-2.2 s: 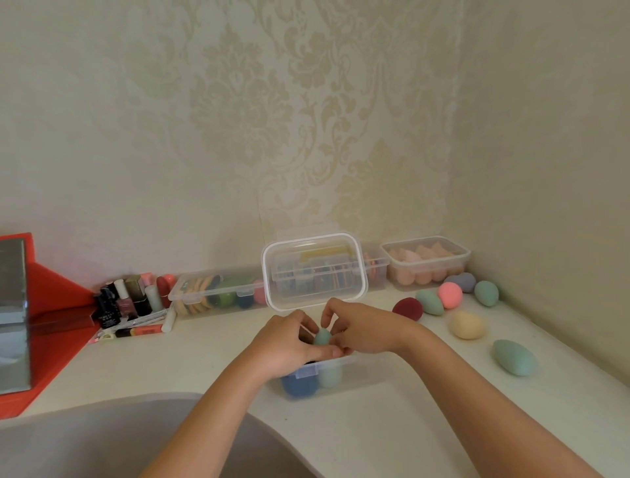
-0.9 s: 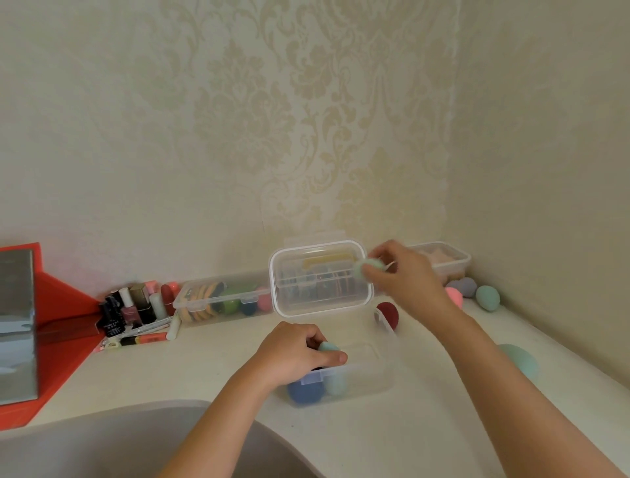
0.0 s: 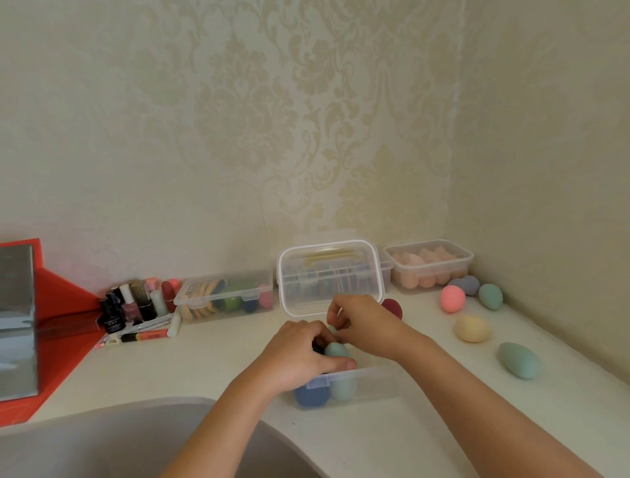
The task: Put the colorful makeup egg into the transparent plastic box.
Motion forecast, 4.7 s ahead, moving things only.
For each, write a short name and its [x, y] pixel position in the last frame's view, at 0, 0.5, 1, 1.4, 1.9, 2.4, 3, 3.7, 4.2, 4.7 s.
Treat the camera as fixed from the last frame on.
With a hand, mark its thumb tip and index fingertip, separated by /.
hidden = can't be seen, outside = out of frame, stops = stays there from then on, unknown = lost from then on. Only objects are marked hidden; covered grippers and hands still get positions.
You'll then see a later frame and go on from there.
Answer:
transparent plastic box: [350, 376] [356, 373] [356, 357] [359, 355] [360, 357] [359, 363] [363, 358] [364, 354] [362, 359] [362, 363]
pale mint makeup egg: [341, 375] [340, 377] [356, 367] stops
large mint green makeup egg: [519, 360] [519, 360] [519, 360] [509, 354] [380, 325] [381, 357] stops
mint green makeup egg: [490, 296] [490, 296] [490, 296] [490, 296] [490, 296] [490, 296] [490, 296] [487, 269] [381, 303] [370, 330]
left hand: [357, 364]/[340, 345] [356, 364]/[345, 358] [363, 343]/[350, 342] [365, 340]/[352, 340] [367, 342]/[353, 340] [364, 337]/[352, 329] [375, 333]/[360, 334] [374, 333]/[359, 333] [373, 334]/[359, 333] [378, 334]/[358, 332]
right hand: [336, 333]/[330, 325] [357, 315]/[351, 320] [486, 366]/[486, 330] [493, 355]/[489, 333] [376, 323]/[369, 312] [371, 338]/[365, 326] [440, 267]/[426, 262] [479, 272]/[490, 260] [372, 315]/[367, 289] [373, 334]/[361, 327]

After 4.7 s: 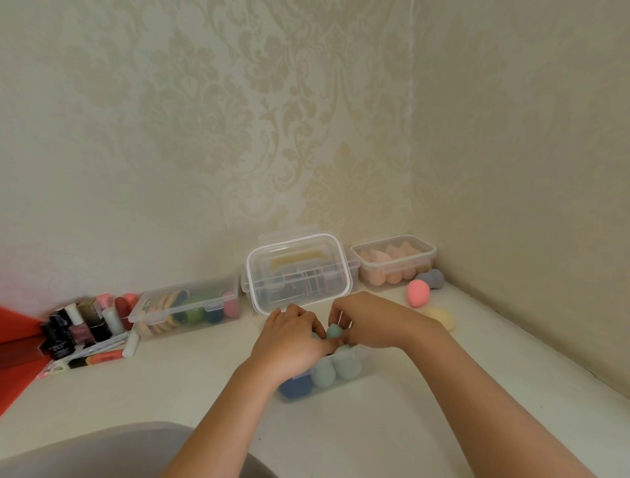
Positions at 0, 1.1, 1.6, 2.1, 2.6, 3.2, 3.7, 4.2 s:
gray-lavender makeup egg: [432, 279] [432, 279] [424, 278] [426, 285] [367, 262] [336, 324] [329, 326] [336, 322]
bright pink makeup egg: [418, 293] [418, 293] [418, 293] [418, 293] [418, 293] [418, 293] [418, 293] [399, 297]
left hand: [345, 335]/[326, 335] [340, 332]/[337, 335] [340, 331]/[338, 332] [341, 331]/[337, 335] [343, 334]/[338, 343] [343, 338]/[337, 340] [341, 343]/[343, 332] [358, 350]/[343, 339]
right hand: [341, 336]/[329, 330] [432, 296]/[419, 276] [428, 290]/[428, 279] [424, 294]/[429, 282] [356, 279]/[357, 252] [339, 321]/[337, 320] [335, 321]/[332, 318] [403, 298]/[400, 284]

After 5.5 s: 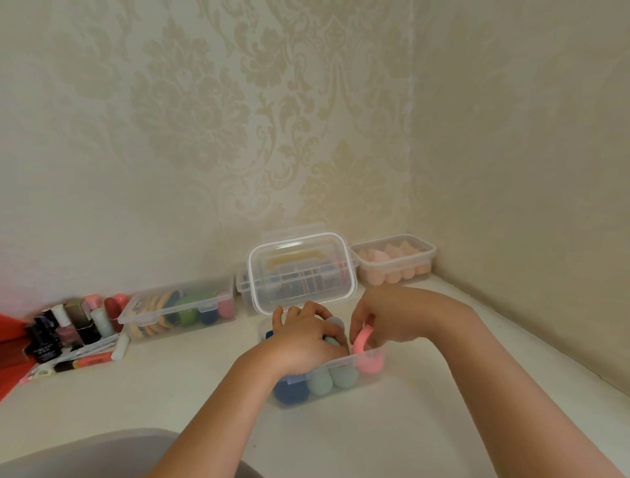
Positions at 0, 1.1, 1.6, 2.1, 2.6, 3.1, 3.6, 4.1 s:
pale yellow makeup egg: hidden [433, 319] [348, 277] [350, 316] [341, 323] [343, 327] [344, 331] [350, 334]
left hand: [347, 342]/[350, 348] [350, 350]/[353, 341] [350, 350]/[353, 340] [351, 349]/[354, 339] [355, 351]/[354, 341] [357, 350]/[346, 342] [349, 346]/[338, 346] [349, 350]/[345, 327]
right hand: [368, 341]/[347, 340] [444, 338]/[430, 305] [338, 293]/[349, 272] [354, 314]/[346, 306] [349, 310]/[357, 318] [347, 321]/[356, 325] [349, 332]/[349, 331] [336, 316]/[348, 320]

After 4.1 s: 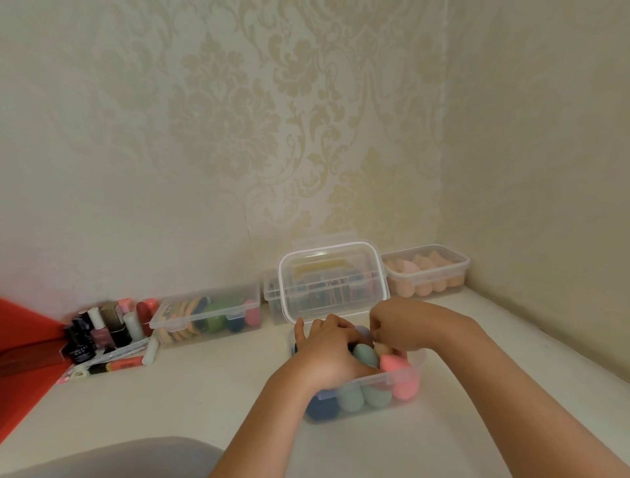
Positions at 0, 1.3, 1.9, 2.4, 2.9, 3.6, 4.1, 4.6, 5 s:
transparent plastic box: [359, 380] [360, 376] [359, 380] [360, 385] [360, 384] [362, 385] [353, 373] [352, 366] [360, 373]
mint green makeup egg: [365, 356] [367, 355] [366, 360] [368, 365] [367, 360] [369, 361] [359, 344] stops
pale yellow makeup egg: [384, 349] [404, 347] stops
dark red makeup egg: hidden [383, 299] [382, 329] [379, 344] [382, 343] [386, 342] [379, 323] stops
left hand: [382, 365]/[377, 341] [381, 368]/[380, 341] [377, 373]/[380, 350] [376, 372]/[380, 352] [387, 369]/[379, 349] [385, 372]/[386, 351] [384, 350]/[358, 332] [291, 273]/[257, 276] [268, 266]/[288, 273]
right hand: [367, 328]/[379, 333] [378, 314]/[368, 290] [389, 329]/[375, 332] [383, 336]/[397, 342] [386, 345]/[395, 346] [390, 333]/[398, 338] [366, 295]/[385, 302] [362, 322]/[372, 317] [354, 300]/[363, 290]

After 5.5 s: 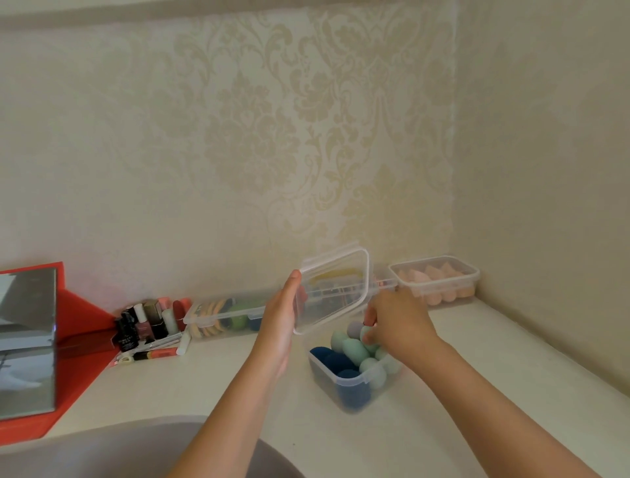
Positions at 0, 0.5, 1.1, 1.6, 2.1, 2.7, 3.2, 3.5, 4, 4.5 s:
transparent plastic box: [356, 369] [356, 369] [356, 369] [372, 357] [365, 349] [371, 349] [432, 270] [450, 249] [442, 247] [443, 244]
clear lid with white rim: [331, 289] [335, 288] [356, 291] [368, 334] [367, 324] [379, 325] [442, 241] [458, 224] [448, 225] [448, 222]
pale mint makeup egg: [373, 374] [373, 374] [373, 374] hidden hidden hidden [431, 278] hidden hidden hidden
large mint green makeup egg: [389, 362] [389, 362] [389, 362] [389, 362] [389, 362] [404, 357] [467, 258] [479, 238] [466, 237] [467, 234]
mint green makeup egg: [368, 337] [368, 344] [372, 335] [372, 335] [372, 335] [374, 337] [427, 263] [446, 247] [440, 241] [441, 240]
bright pink makeup egg: [388, 369] [388, 369] [388, 369] [388, 369] [388, 369] [416, 344] [477, 256] [488, 238] [476, 237] [476, 234]
pale yellow makeup egg: [375, 338] [375, 338] [375, 338] [375, 338] [375, 338] [406, 319] [468, 231] [482, 216] [469, 219] [469, 215]
dark red makeup egg: [373, 324] [373, 324] [373, 324] hidden hidden [385, 314] [442, 243] [456, 230] hidden hidden
left hand: [302, 272]/[311, 282] [323, 282]/[335, 286] [339, 304]/[342, 307] [381, 356]/[370, 337] [381, 373]/[346, 302] [374, 375]/[350, 305] [429, 300]/[401, 245] [447, 275]/[424, 234] [443, 265]/[427, 230] [442, 260]/[421, 229]
right hand: [366, 330]/[368, 321] [382, 337]/[373, 348] [381, 309]/[392, 317] [373, 319]/[367, 299] [390, 359]/[370, 305] [418, 358]/[414, 304] [451, 332]/[461, 316] [449, 328]/[455, 311] stops

